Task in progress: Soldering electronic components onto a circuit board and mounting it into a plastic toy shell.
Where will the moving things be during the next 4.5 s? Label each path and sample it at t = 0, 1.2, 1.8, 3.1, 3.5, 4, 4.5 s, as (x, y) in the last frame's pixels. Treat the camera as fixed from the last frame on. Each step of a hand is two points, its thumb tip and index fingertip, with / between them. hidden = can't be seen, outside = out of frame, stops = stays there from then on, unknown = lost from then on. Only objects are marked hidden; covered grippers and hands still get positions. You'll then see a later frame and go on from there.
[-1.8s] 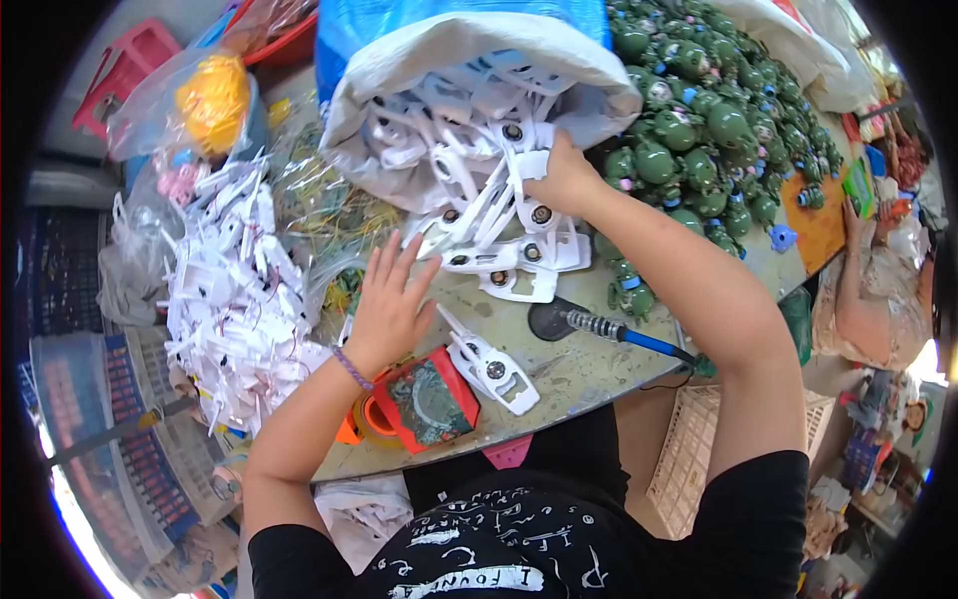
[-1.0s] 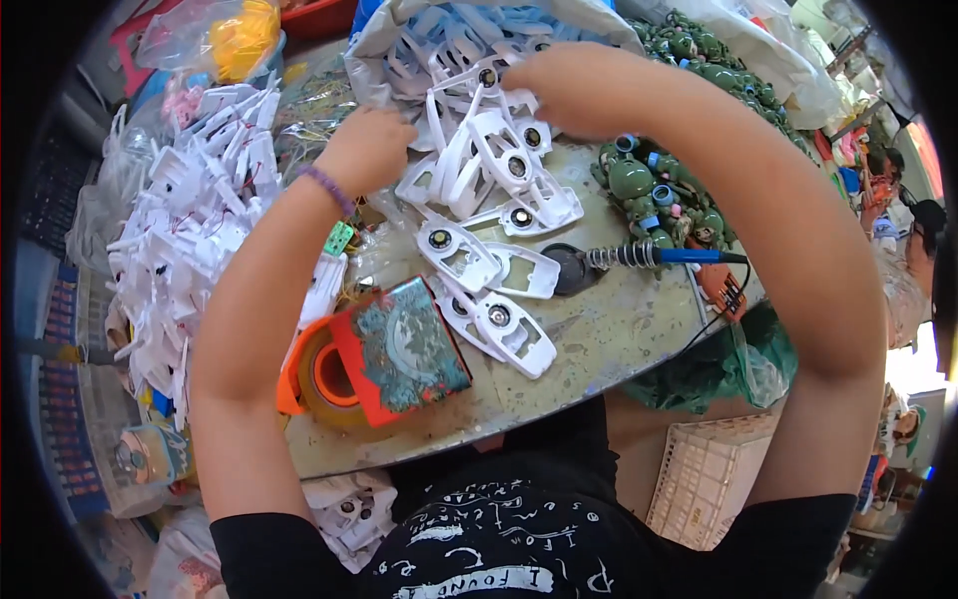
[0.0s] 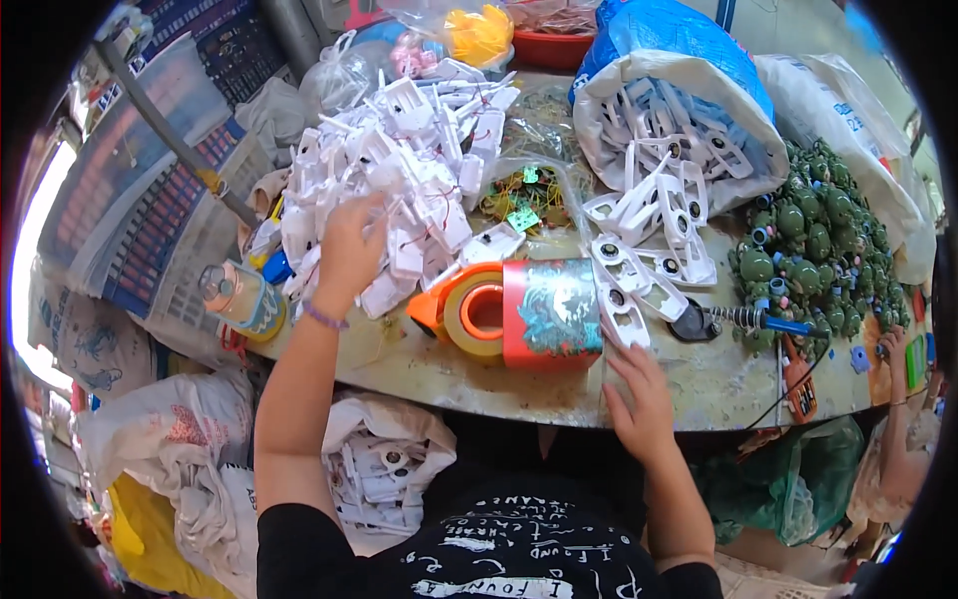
red box with worn green top: (551, 311) (551, 311) (551, 324) (562, 342) stops
orange tape dispenser: (461, 310) (461, 310) (487, 278) (453, 313) (453, 313) (453, 313) hidden
white back shell with red wires: hidden (479, 314) (477, 328) (486, 315) (486, 315) (486, 315) (485, 338)
white front shell with speaker: (618, 307) (618, 307) (618, 307) (538, 305) (543, 327) (554, 328) (614, 291)
blue-handled soldering iron: (771, 322) (771, 322) (771, 322) (774, 324) (766, 348) (772, 337) (772, 337)
left hand: (384, 220)/(379, 199) (504, 406)/(486, 377) (480, 300)/(476, 265) (500, 377)/(495, 350) (531, 418)/(553, 397) (512, 415)/(522, 376) (485, 320)/(498, 294)
right hand: (609, 387)/(613, 358) (609, 395)/(609, 383) (564, 385)/(575, 277) (792, 335)/(799, 306) (777, 370)/(783, 358) (601, 426)/(608, 382) (613, 372)/(605, 337)

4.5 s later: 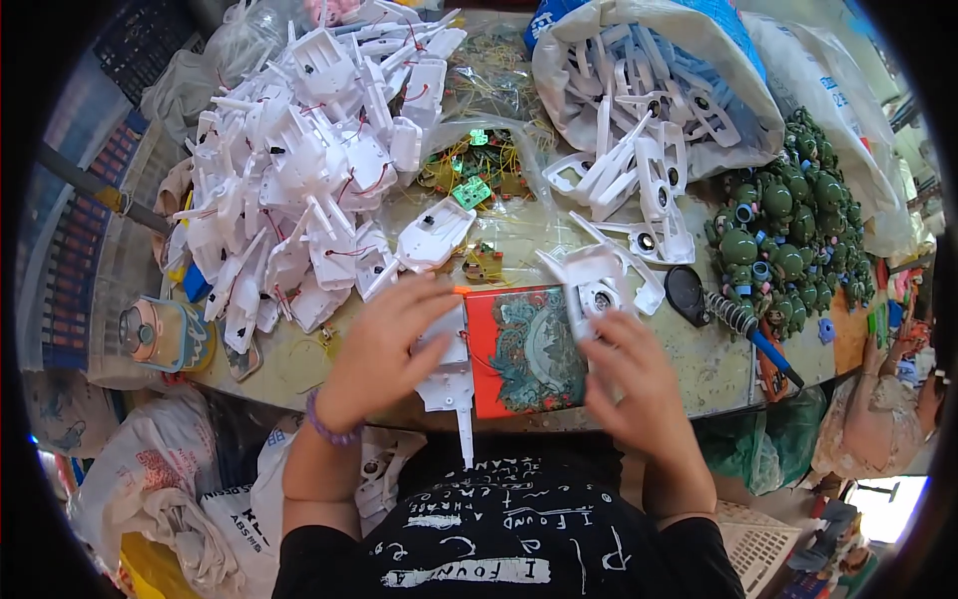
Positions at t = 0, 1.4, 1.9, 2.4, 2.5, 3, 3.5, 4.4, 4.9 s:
white back shell with red wires: (446, 367) (463, 387) (463, 387) (463, 387) (463, 387) (463, 387) (463, 387) (466, 378) (465, 395)
white front shell with speaker: (597, 294) (627, 285) stops
green circuit board with yellow wires: (482, 265) (518, 299) (534, 328) (530, 317) (526, 308) (520, 320) (517, 325) (513, 319) (525, 320)
left hand: (441, 335)/(454, 302) (521, 288)/(525, 261) (513, 335)/(519, 306) (516, 323)/(514, 306) (509, 303)/(502, 295) (475, 317)/(499, 277) (476, 368)/(487, 350) (476, 362)/(473, 354) (489, 355)/(485, 349)
right hand: (593, 379)/(586, 345) (513, 338)/(537, 264) (563, 287)/(563, 266) (540, 304)/(543, 258) (551, 294)/(557, 252) (543, 319)/(532, 302) (532, 319)/(524, 303) (532, 344)/(527, 319) (520, 402)/(519, 384)

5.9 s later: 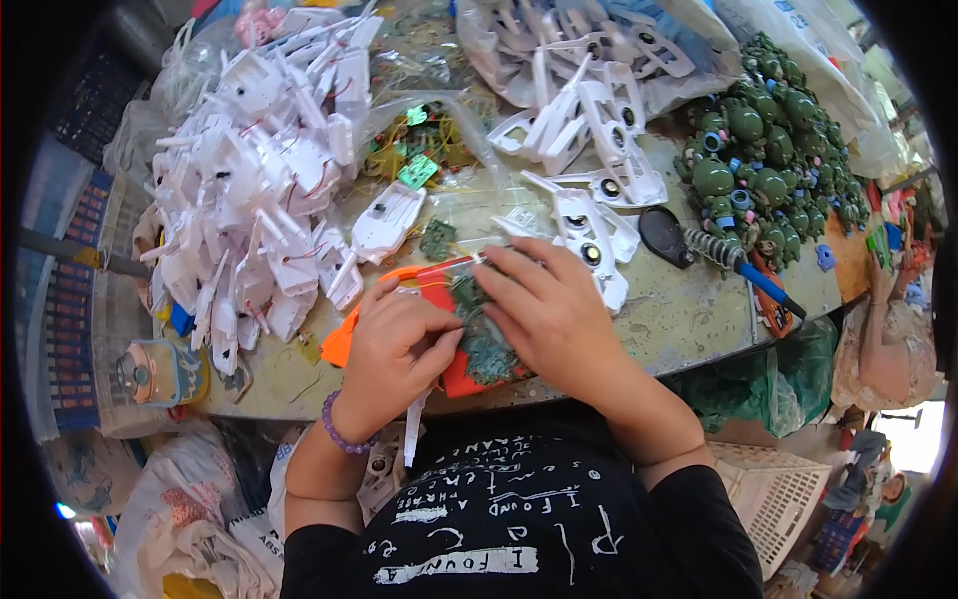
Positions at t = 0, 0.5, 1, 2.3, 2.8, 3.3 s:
blue-handled soldering iron: (751, 273) (751, 273) (825, 339) (555, 397) (550, 399) (565, 401)
right hand: (493, 312)/(484, 268) (733, 279)/(749, 276) (843, 353)/(847, 350) (565, 468)/(582, 435) (562, 465)/(572, 443) (578, 473)/(590, 449)

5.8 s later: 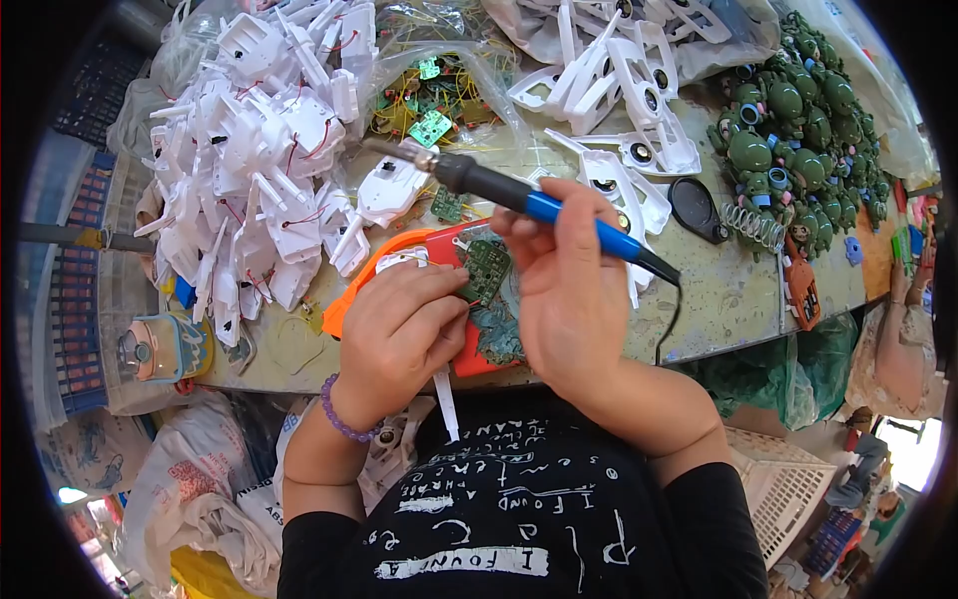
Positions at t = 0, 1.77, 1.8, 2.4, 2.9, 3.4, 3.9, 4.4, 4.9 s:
white front shell with speaker: (614, 202) (614, 202) (614, 202) (614, 202) (614, 202) (614, 202) (637, 196) (623, 213) (496, 259)
green circuit board with yellow wires: (484, 270) (483, 276) (484, 275) (488, 274) (473, 273) (473, 273) (487, 274) (492, 266) (445, 270)
blue-handled soldering iron: (509, 192) (599, 387) (599, 387) (713, 344) (862, 309) (802, 245) stops
left hand: (459, 316)/(459, 302) (455, 321)/(461, 309) (455, 320)/(461, 308) (464, 322)/(466, 305) (451, 318)/(450, 307) (452, 319)/(453, 308) (409, 299)/(404, 262) (432, 271)/(443, 247) (448, 283)/(435, 267)
right hand: (595, 202)/(547, 186) (623, 440)/(625, 419) (622, 442)/(623, 418) (752, 411)/(739, 377) (885, 323)/(870, 314) (776, 234)/(778, 241) (645, 285)/(642, 259) (655, 328)/(668, 310) (548, 362)/(544, 331)

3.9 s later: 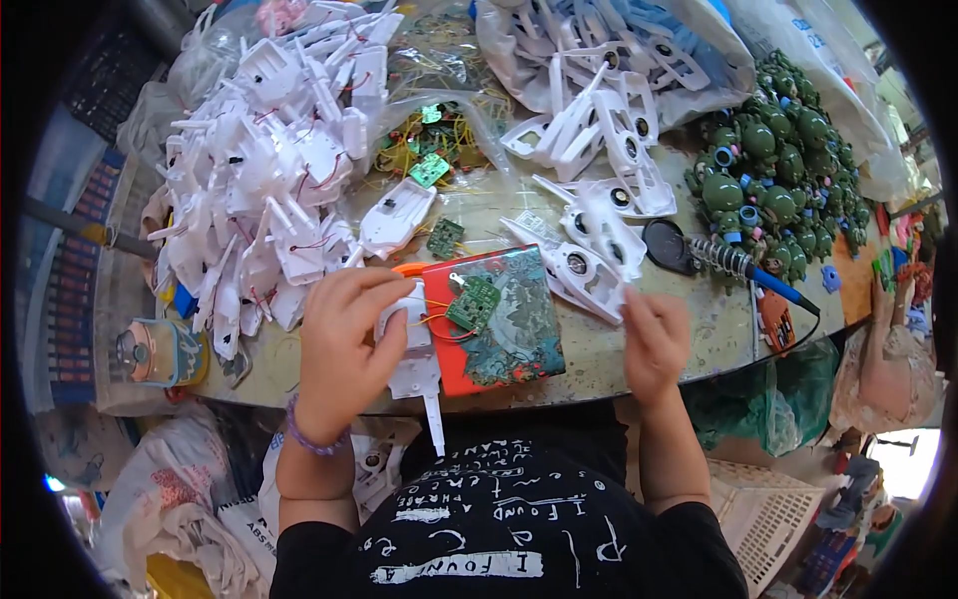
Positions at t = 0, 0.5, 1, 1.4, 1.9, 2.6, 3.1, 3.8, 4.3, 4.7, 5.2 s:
white front shell with speaker: (611, 237) (595, 251) (483, 291) (482, 282) (489, 284) (487, 282) (503, 309) (505, 330) stops
green circuit board with yellow wires: (474, 304) (478, 297) (438, 298) (398, 299) (413, 322) (431, 352) (431, 360) hidden hidden hidden hidden
blue-handled soldering iron: (763, 279) (763, 279) (763, 279) (763, 279) (763, 279) (763, 279) (763, 279) (763, 279) (772, 276) (704, 414) (563, 406)
left hand: (404, 324)/(402, 290) (425, 300)/(435, 279) (440, 310)/(430, 295) (386, 287)/(387, 279) (474, 367)/(472, 352) (427, 327)/(426, 314) (429, 334)/(430, 317) (461, 327)/(457, 323) (460, 324)/(455, 321) (464, 327)/(456, 327) (466, 331)/(459, 329)
right hand: (618, 317)/(615, 293) (626, 354)/(636, 336) (527, 383)/(523, 354) (488, 334)/(487, 303) (500, 367)/(491, 343) (497, 336)/(498, 306) (555, 334)/(546, 322) (597, 306)/(603, 300) (790, 269)/(780, 263) (775, 476)/(760, 444) (597, 490)/(616, 450)

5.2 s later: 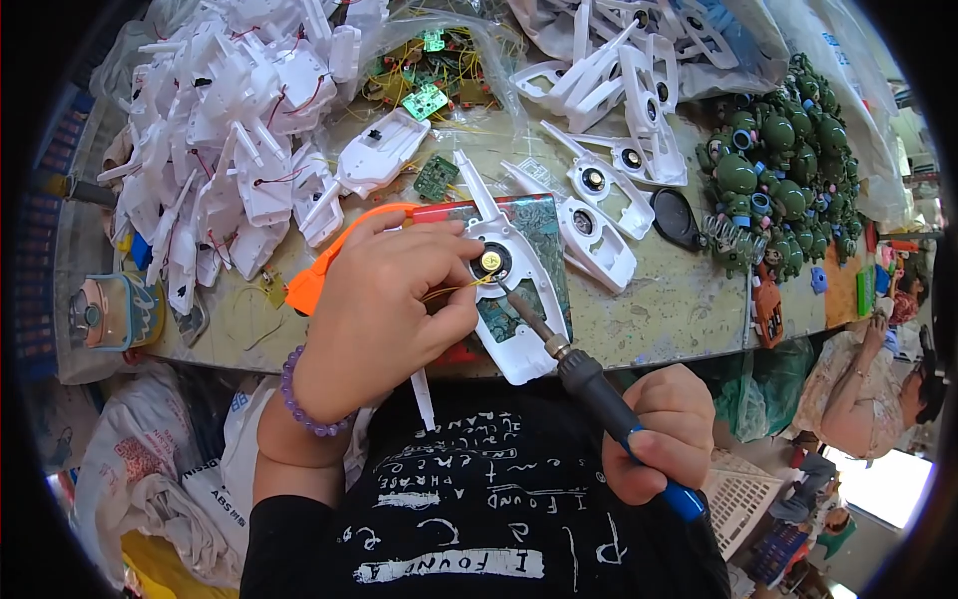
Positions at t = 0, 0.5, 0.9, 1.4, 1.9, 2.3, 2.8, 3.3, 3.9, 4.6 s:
blue-handled soldering iron: (602, 398) (599, 396) (591, 398) (588, 401) (627, 401) (655, 388) (667, 380) (647, 388) (628, 385) (665, 376)
left hand: (464, 289)/(456, 286) (465, 291)/(459, 288) (464, 291)/(458, 293) (465, 292)/(461, 291) (464, 291)/(459, 291) (459, 314)/(460, 272) (447, 330)/(455, 311) (466, 292)/(469, 290) (469, 297)/(475, 293) (476, 295)/(477, 293)
right hand: (612, 486)/(638, 444) (606, 489)/(633, 443) (598, 485)/(620, 445) (590, 481)/(609, 450) (650, 495)/(655, 449) (674, 483)/(677, 432) (684, 466)/(685, 417) (667, 479)/(671, 430) (614, 468)/(636, 431) (684, 473)/(683, 424)

